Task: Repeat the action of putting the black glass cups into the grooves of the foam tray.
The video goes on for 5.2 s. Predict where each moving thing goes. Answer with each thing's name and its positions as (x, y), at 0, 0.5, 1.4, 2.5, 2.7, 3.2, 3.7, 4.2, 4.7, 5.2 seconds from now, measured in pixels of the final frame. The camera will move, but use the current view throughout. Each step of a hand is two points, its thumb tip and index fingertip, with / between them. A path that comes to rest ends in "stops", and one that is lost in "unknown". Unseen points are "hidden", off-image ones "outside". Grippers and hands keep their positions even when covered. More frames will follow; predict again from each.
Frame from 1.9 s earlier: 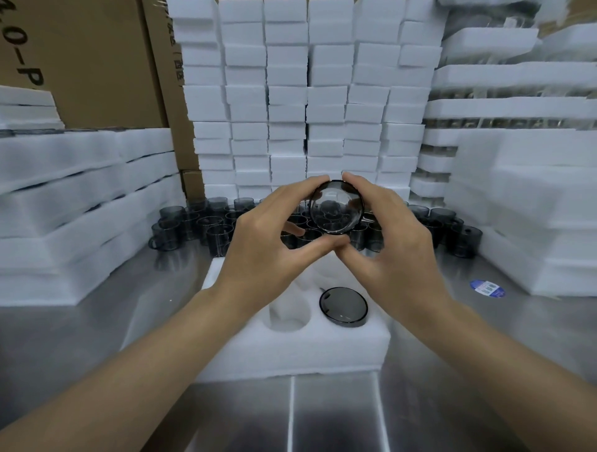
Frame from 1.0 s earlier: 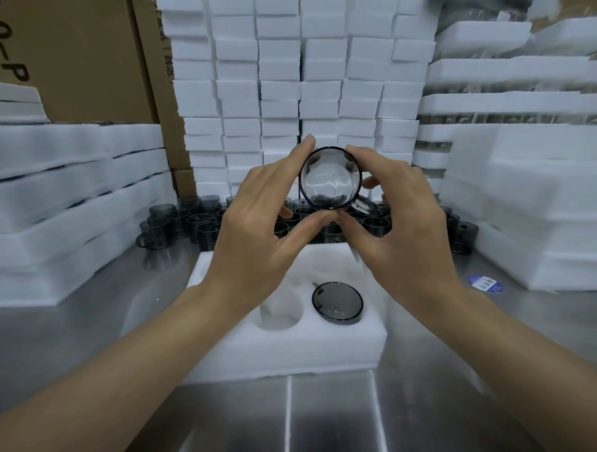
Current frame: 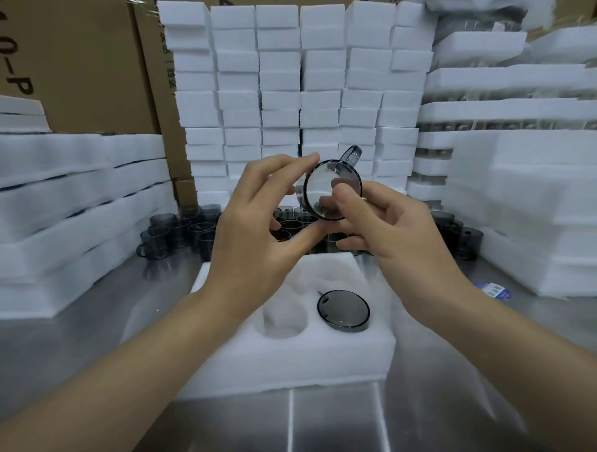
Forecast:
smoky black glass cup: (333, 189) (322, 190) (330, 205) (311, 238) (323, 247) (338, 274) (335, 269) (336, 272) (329, 276) (343, 271)
left hand: (323, 219)/(309, 159) (320, 208)/(302, 151) (339, 239)/(324, 179) (324, 260)/(319, 196) (335, 258)/(327, 211) (344, 268)/(338, 231) (339, 274)/(336, 232) (340, 258)/(339, 245) (335, 272)/(336, 258) (298, 248)/(300, 247)
right hand: (344, 186)/(326, 187) (323, 217)/(315, 207) (325, 221)/(336, 181) (339, 225)/(335, 225) (344, 239)/(337, 235) (357, 261)/(357, 259) (351, 263)/(357, 261) (344, 268)/(352, 266) (334, 268)/(330, 253) (351, 266)/(347, 260)

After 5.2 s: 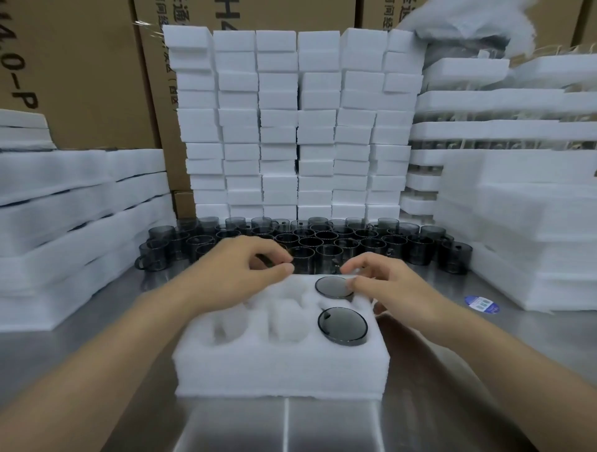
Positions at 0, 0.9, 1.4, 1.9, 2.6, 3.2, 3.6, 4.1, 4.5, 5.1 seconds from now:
smoky black glass cup: (335, 287) (358, 291) stops
smoky black glass cup: (228, 261) (229, 246) (307, 201) (315, 190) (312, 201) (318, 201) (320, 207) (322, 270) (317, 274) (324, 250)
white foam tray with grooves: (285, 334) (317, 338) stops
left hand: (293, 263)/(295, 261) (251, 248)/(237, 250) (325, 236)/(298, 199) (312, 218)/(284, 165) (320, 228)/(293, 182) (322, 225)/(298, 172) (327, 232)/(303, 182) (310, 264)/(322, 250) (302, 267)/(313, 257) (322, 268)/(317, 227)
right hand: (344, 280)/(340, 274) (381, 266)/(373, 268) (319, 233)/(328, 230) (336, 218)/(332, 214) (340, 217)/(349, 215) (352, 207)/(344, 221) (352, 206)/(346, 208) (331, 266)/(335, 262) (328, 264)/(325, 267) (330, 276)/(331, 232)

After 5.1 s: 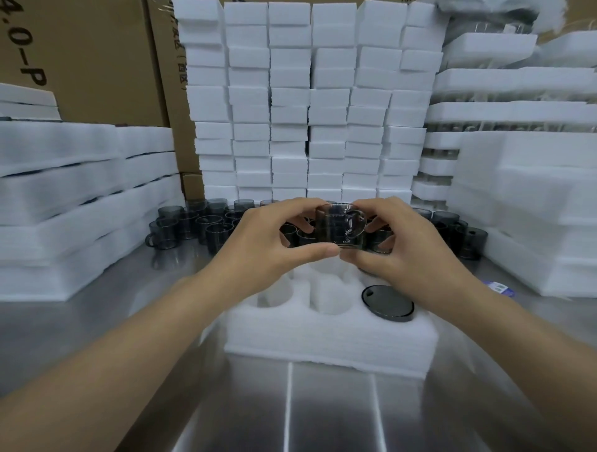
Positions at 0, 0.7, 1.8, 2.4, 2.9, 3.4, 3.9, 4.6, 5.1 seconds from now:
smoky black glass cup: (339, 226) (341, 215) (335, 247) (321, 265) stops
smoky black glass cup: (473, 243) (473, 243) (473, 243) (473, 243) (473, 243) (464, 243) (448, 199) (334, 194) (341, 166)
left hand: (337, 244)/(331, 203) (329, 236)/(322, 190) (297, 255)/(327, 229) (320, 231)/(309, 261) (322, 250)/(325, 263) (322, 244)/(315, 269) (316, 235)/(323, 226) (323, 215)/(322, 159) (325, 195)/(323, 119)
right hand: (343, 254)/(345, 210) (335, 249)/(344, 189) (340, 249)/(345, 250) (326, 260)/(323, 266) (388, 241)/(384, 229) (456, 259)/(465, 228) (451, 209)/(447, 202) (329, 224)/(346, 162) (328, 202)/(357, 133)

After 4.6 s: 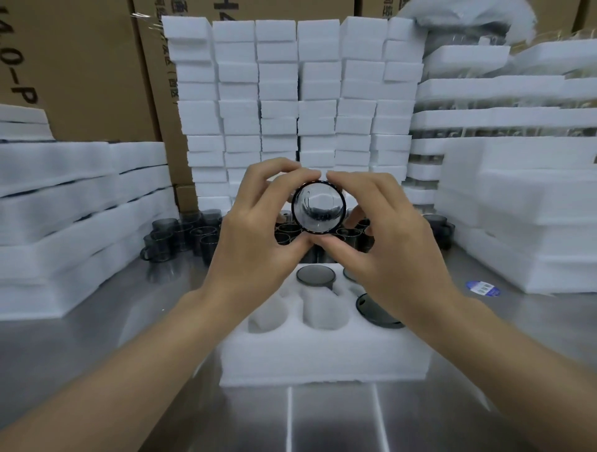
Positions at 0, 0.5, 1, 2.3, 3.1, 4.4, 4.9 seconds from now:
smoky black glass cup: (318, 207) (320, 183) (338, 184) (319, 198) (320, 215) (312, 294) (312, 295)
left hand: (313, 224)/(309, 172) (314, 206)/(308, 136) (333, 216)/(313, 160) (321, 227)/(304, 169) (325, 242)/(313, 171) (274, 258)/(299, 257) (276, 257)/(300, 259)
right hand: (318, 233)/(332, 174) (316, 213)/(340, 148) (368, 168)/(356, 170) (327, 226)/(340, 167) (331, 241)/(338, 194) (293, 287)/(294, 273) (287, 316)/(304, 283)

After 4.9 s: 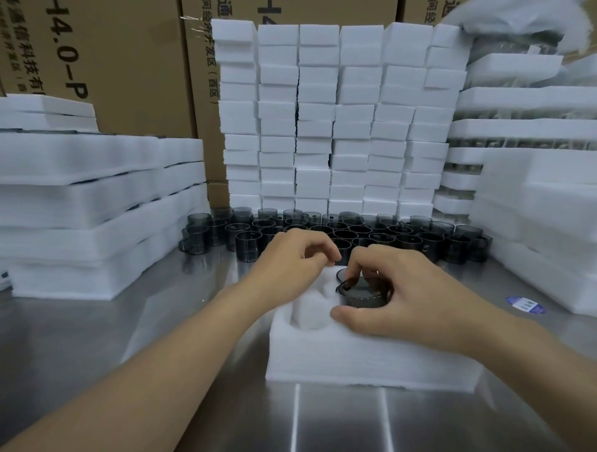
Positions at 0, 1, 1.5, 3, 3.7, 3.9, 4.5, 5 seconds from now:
smoky black glass cup: (364, 296) hidden hidden (365, 313) stops
smoky black glass cup: (248, 247) (253, 237) (255, 232) (371, 181) (378, 194) (377, 192) (372, 232) (372, 209)
left hand: (315, 257)/(340, 260) (260, 260)/(262, 222) (257, 224)/(262, 225) (382, 201)/(348, 142) (398, 213)/(364, 165) (399, 209)/(360, 164) (380, 244)/(378, 201) (367, 233)/(357, 188)
right hand: (337, 316)/(350, 284) (303, 362)/(306, 267) (305, 344)/(306, 267) (402, 203)/(395, 194) (394, 210)/(395, 226) (391, 208)/(387, 221) (386, 226)/(375, 207) (386, 243)/(390, 191)

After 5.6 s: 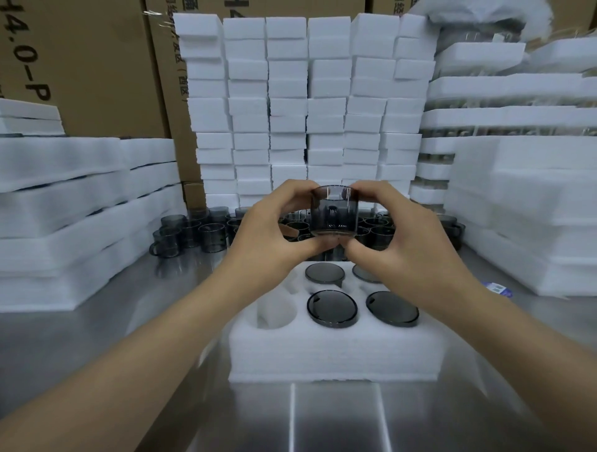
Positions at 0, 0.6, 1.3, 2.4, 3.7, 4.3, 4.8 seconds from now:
smoky black glass cup: (334, 211) (332, 223) (275, 260) (275, 267) (278, 278) stops
smoky black glass cup: hidden hidden (380, 236) (380, 236) (380, 236) (382, 236) (394, 240)
left hand: (337, 239)/(324, 192) (324, 238)/(332, 206) (269, 277)/(286, 240) (267, 285)/(285, 252) (265, 247)/(249, 279) (264, 250)/(253, 278) (264, 252)/(248, 277)
right hand: (347, 239)/(345, 190) (339, 249)/(340, 201) (308, 294)/(287, 251) (305, 302)/(283, 270) (387, 262)/(382, 258) (381, 256)/(384, 233) (386, 250)/(404, 248)

